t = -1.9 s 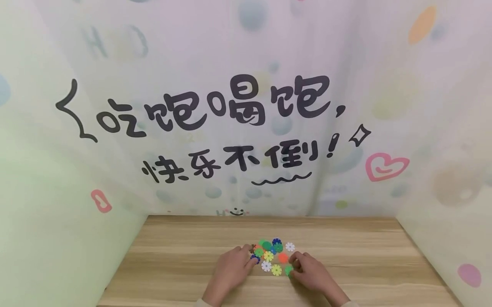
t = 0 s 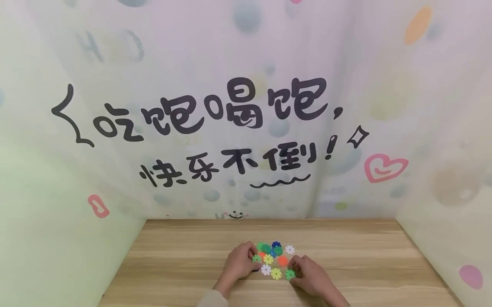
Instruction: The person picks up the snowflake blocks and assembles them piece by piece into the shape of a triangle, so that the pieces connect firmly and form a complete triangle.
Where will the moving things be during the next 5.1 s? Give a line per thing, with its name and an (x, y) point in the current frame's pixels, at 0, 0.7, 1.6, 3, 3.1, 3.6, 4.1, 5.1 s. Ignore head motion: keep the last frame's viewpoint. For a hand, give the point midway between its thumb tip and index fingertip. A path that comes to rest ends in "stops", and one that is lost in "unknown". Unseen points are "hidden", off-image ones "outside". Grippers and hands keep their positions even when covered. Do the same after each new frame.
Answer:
green snowflake block: (257, 259) (257, 261) (259, 255) (269, 260) (269, 260) (268, 263) (271, 266) (261, 260)
light green snowflake block: (290, 275) (290, 275) (290, 275) (280, 262) (280, 262) (278, 263) (279, 266) (271, 262)
left hand: (258, 259) (260, 263) (260, 257) (272, 264) (272, 264) (270, 266) (271, 269) (263, 263)
right hand: (288, 275) (284, 276) (285, 270) (282, 255) (281, 255) (279, 256) (281, 259) (293, 243)

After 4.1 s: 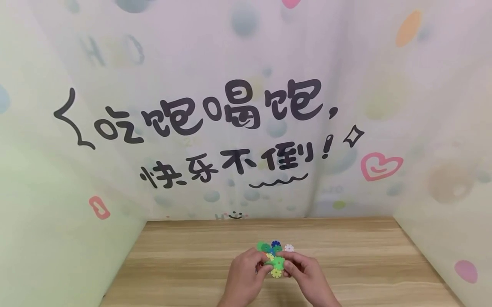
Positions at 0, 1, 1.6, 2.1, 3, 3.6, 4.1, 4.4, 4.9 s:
green snowflake block: (270, 263) (261, 258) (263, 261) (259, 257) stops
light green snowflake block: (278, 263) (270, 260) (272, 262) (268, 259) stops
white snowflake block: (288, 248) (288, 248) (288, 248) (289, 247) (290, 251) (288, 253) (281, 252) (280, 254) (278, 256)
left hand: (270, 266) (262, 261) (265, 263) (261, 259) stops
right hand: (280, 256) (291, 241) (293, 241) (289, 245) (288, 250) (288, 249) (281, 250) stops

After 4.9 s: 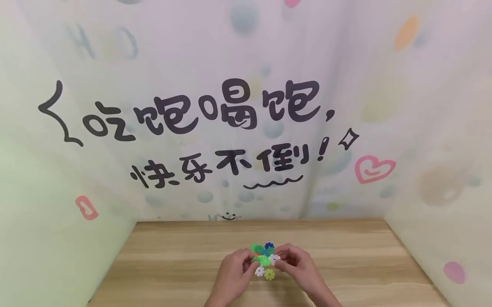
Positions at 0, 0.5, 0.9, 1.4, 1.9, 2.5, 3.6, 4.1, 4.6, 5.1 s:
green snowflake block: (256, 259) (256, 263) (256, 263) (247, 254) stops
light green snowflake block: (264, 261) (265, 265) (265, 265) (255, 256) stops
white snowflake block: (274, 259) (275, 265) (273, 264) (263, 254) stops
left hand: (258, 262) (259, 265) (258, 264) (249, 257) stops
right hand: (274, 256) (276, 261) (274, 263) (279, 239) (275, 244) (270, 249) (271, 251) (271, 253) (272, 249) (276, 246)

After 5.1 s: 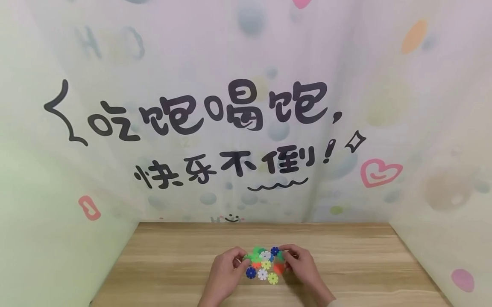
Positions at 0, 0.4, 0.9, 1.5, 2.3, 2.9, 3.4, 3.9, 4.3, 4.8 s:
right hand: (280, 250) (281, 251) (280, 251) (278, 254) (275, 257) (273, 259) (274, 259) (275, 259) (274, 259) (272, 254)

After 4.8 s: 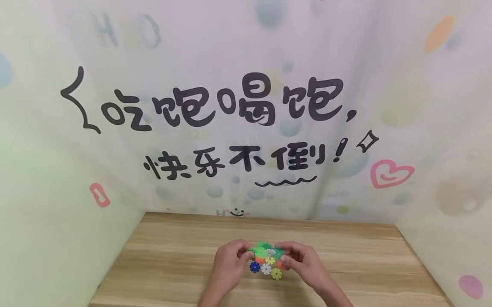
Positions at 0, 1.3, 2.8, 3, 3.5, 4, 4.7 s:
dark blue snowflake block: hidden (282, 243) (283, 246) (283, 245) (284, 245) (289, 248) (289, 249)
right hand: (278, 250) (278, 243) (279, 245) (278, 245) (280, 245) (288, 245) (288, 247)

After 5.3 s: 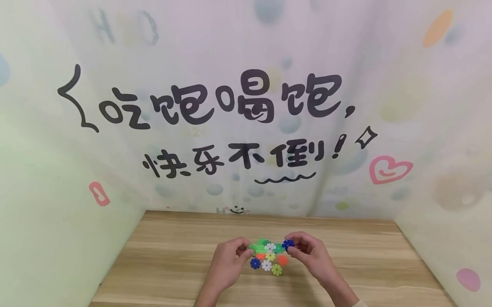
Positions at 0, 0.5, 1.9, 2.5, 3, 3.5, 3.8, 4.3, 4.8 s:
green snowflake block: (252, 246) (251, 246) (247, 241) (251, 228) (254, 223) (255, 218) (254, 216) (269, 214) (263, 211)
light green snowflake block: (260, 249) (257, 247) (255, 246) (258, 233) (260, 229) (260, 225) (259, 224) (268, 223) (263, 221)
white snowflake block: (271, 248) (267, 247) (265, 248) (265, 236) (266, 234) (265, 232) (263, 232) (268, 231) (263, 229)
dark green snowflake block: (279, 249) (277, 249) (273, 249) (271, 243) (270, 242) (266, 241) stops
dark blue snowflake block: (288, 244) (286, 246) (281, 256) (279, 249) (276, 249) (275, 249) (273, 249) (266, 250) (261, 248)
left hand: (254, 250) (251, 249) (248, 240) (251, 239) (264, 246) (268, 248) (267, 249) (262, 247) (258, 244)
right hand: (286, 243) (284, 245) (284, 258) (280, 252) (279, 253) (275, 251) (271, 253) (268, 254) (275, 260)

